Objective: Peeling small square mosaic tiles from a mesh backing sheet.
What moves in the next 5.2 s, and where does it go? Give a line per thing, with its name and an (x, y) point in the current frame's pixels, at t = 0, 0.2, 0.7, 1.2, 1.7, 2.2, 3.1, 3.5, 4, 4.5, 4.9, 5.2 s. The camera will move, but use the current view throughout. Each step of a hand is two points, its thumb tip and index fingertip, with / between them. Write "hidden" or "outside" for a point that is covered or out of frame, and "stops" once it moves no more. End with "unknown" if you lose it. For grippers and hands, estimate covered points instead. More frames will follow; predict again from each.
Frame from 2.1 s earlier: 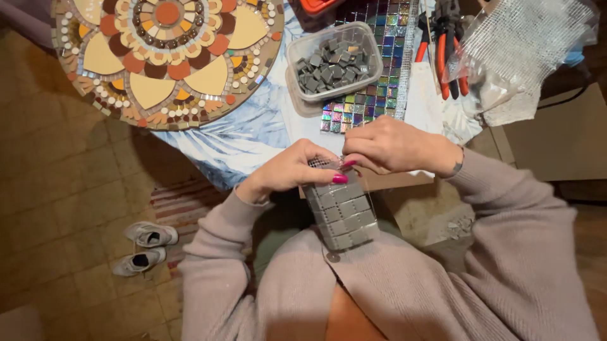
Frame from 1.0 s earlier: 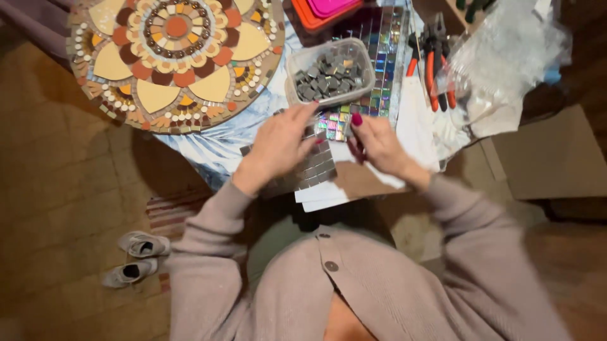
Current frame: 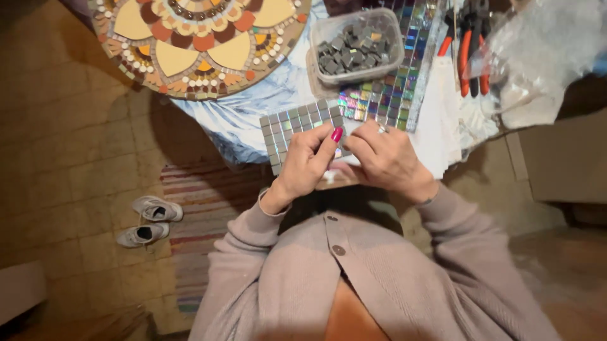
small grey square tile: (340, 147) (341, 147) (343, 146) (347, 151) (347, 133) (349, 136) (343, 135) (341, 142) (344, 141) (343, 139) (339, 136) (349, 111)
left hand: (339, 130)/(334, 161) (340, 133)/(340, 159) (338, 137)/(350, 155) (342, 143)/(344, 160) (340, 128)/(353, 127) (341, 136)/(355, 129) (332, 131)/(343, 135) (333, 131)/(343, 140) (334, 132)/(340, 142) (336, 132)/(334, 131) (328, 130)/(332, 133) (319, 132)/(317, 127)
right hand: (333, 163)/(349, 144) (339, 144)/(344, 139) (350, 150)/(346, 151) (385, 130)/(375, 145) (356, 150)/(359, 138) (350, 138)/(357, 135) (352, 143)/(347, 125) (345, 144)/(346, 138) (343, 144)/(345, 138) (345, 142)/(366, 118) (343, 138)/(351, 124) (352, 107)/(351, 100)

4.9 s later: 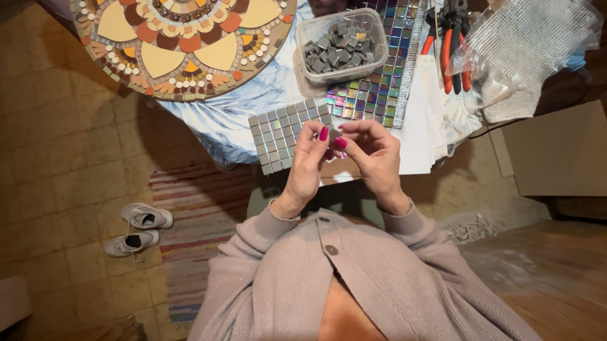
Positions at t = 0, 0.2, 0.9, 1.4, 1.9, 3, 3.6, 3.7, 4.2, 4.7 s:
grey mosaic tile sheet on mesh: (287, 133) (287, 133) (290, 135) (290, 132) (291, 137) (312, 148) (330, 164) (332, 166) (354, 200) (322, 186)
small grey square tile: (335, 138) (344, 114) hidden hidden hidden hidden hidden hidden hidden hidden
left hand: (324, 132)/(327, 135) (315, 134)/(313, 129) (247, 159)/(235, 154) (275, 157)/(273, 167) (273, 146)/(276, 145) (302, 139)/(310, 127) (326, 157)/(316, 159) (327, 157)/(321, 161) (329, 189)/(337, 184) (322, 175)/(325, 174)
right hand: (338, 140)/(346, 126) (347, 110)/(346, 103) (331, 122)/(329, 109) (327, 125)/(327, 116) (323, 125)/(329, 101) (351, 120)/(366, 97) (320, 151)/(339, 136) (327, 155)/(339, 140) (340, 153)/(345, 178) (334, 154)/(341, 141)

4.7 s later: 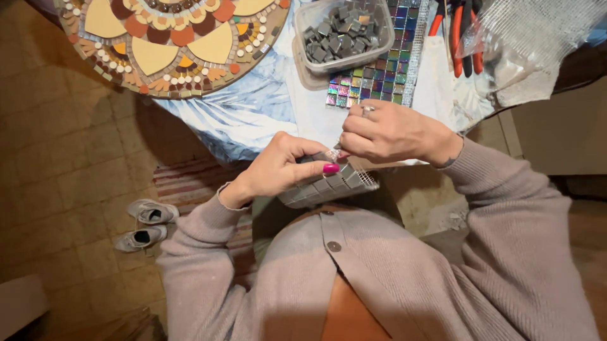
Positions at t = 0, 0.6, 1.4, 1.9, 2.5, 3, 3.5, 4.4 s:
grey mosaic tile sheet on mesh: (330, 184) (333, 176) (332, 183) (345, 202) (337, 205) (336, 208) (368, 212) (357, 206)
left hand: (329, 172)/(332, 171) (303, 167)/(309, 166) (351, 177)/(353, 170) (343, 191)/(314, 192) (344, 197)/(325, 202) (348, 198)/(326, 202) (353, 216)/(338, 220) (346, 203)/(329, 212)
right hand: (341, 150)/(349, 135) (383, 93)/(383, 127) (340, 159)/(356, 143) (351, 169)/(358, 173) (338, 195)/(367, 168) (337, 196)/(365, 173) (354, 176)/(373, 194) (355, 172)/(356, 173)

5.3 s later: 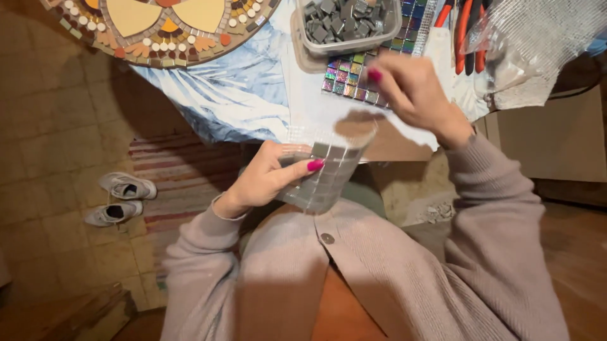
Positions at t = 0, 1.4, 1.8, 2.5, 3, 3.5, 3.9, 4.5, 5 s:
grey mosaic tile sheet on mesh: (322, 172) (336, 168) (338, 142) (337, 156) (327, 159) (325, 165) (319, 172) (304, 155) (308, 156)
small bunch of grey square tiles: (369, 78) hidden hidden hidden (360, 134) (353, 136) (348, 137) hidden hidden
left hand: (314, 167)/(323, 169) (327, 153)/(330, 170) (322, 129)/(331, 134) (332, 143)/(338, 156) (292, 129)/(310, 151) (290, 140)/(295, 158) (289, 138)/(294, 153) (265, 134)/(271, 144) (256, 134)/(269, 148)
right hand: (371, 72)/(364, 84) (358, 133)/(344, 147) (366, 120)/(351, 119) (342, 149)/(349, 143) (374, 122)/(349, 146) (333, 137)/(351, 136) (360, 131)/(342, 140) outside (334, 136)/(322, 120)

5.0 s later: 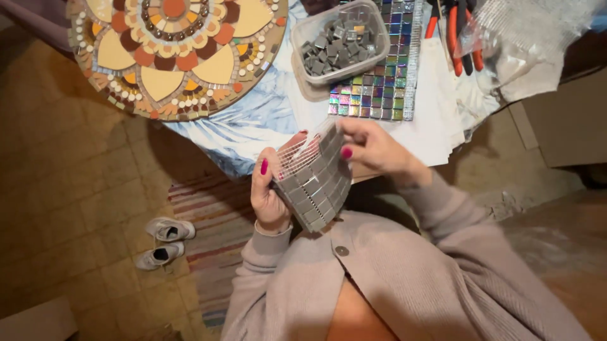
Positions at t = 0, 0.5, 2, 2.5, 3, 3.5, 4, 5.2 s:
grey mosaic tile sheet on mesh: (314, 178) (344, 168) (336, 174) (345, 173) (311, 186) (329, 203) (329, 199) (325, 186)
left hand: (265, 165)/(278, 176) (322, 193)/(329, 177) (333, 186)/(326, 180) (332, 173)/(306, 185) (323, 170)/(317, 177) (325, 193)/(333, 204) (323, 178)/(339, 183) (306, 175)/(314, 186)
right hand: (334, 156)/(323, 144) (353, 152)/(348, 138) (333, 157)/(345, 152) (354, 108)/(340, 135) (320, 169)/(336, 142) (338, 153)/(347, 170) (335, 148)/(347, 150) (372, 83)/(391, 116)

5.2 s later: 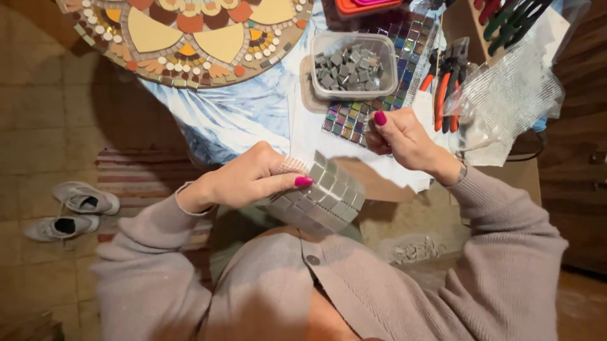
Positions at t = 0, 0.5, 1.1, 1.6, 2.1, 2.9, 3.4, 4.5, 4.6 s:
grey mosaic tile sheet on mesh: (319, 194) (302, 157) (291, 133) stops
small grey square tile: (372, 121) (347, 159) (357, 152) (365, 146) (361, 150) (362, 141) (357, 137) hidden hidden
left hand: (302, 180)/(304, 193) (319, 141)/(314, 107) (350, 156)/(336, 154) (329, 189)/(318, 187) (252, 150)/(253, 134) (306, 316)/outside (352, 316)/(446, 319) (377, 134)/(385, 119) (371, 129)/(379, 117)
right hand: (378, 113)/(384, 147) (356, 155)/(346, 183) (350, 157)/(352, 189) (377, 138)/(362, 172) (378, 144)/(356, 172) (374, 138)/(355, 163) (373, 131)/(351, 163) (381, 129)/(358, 156) (382, 126)/(359, 151)

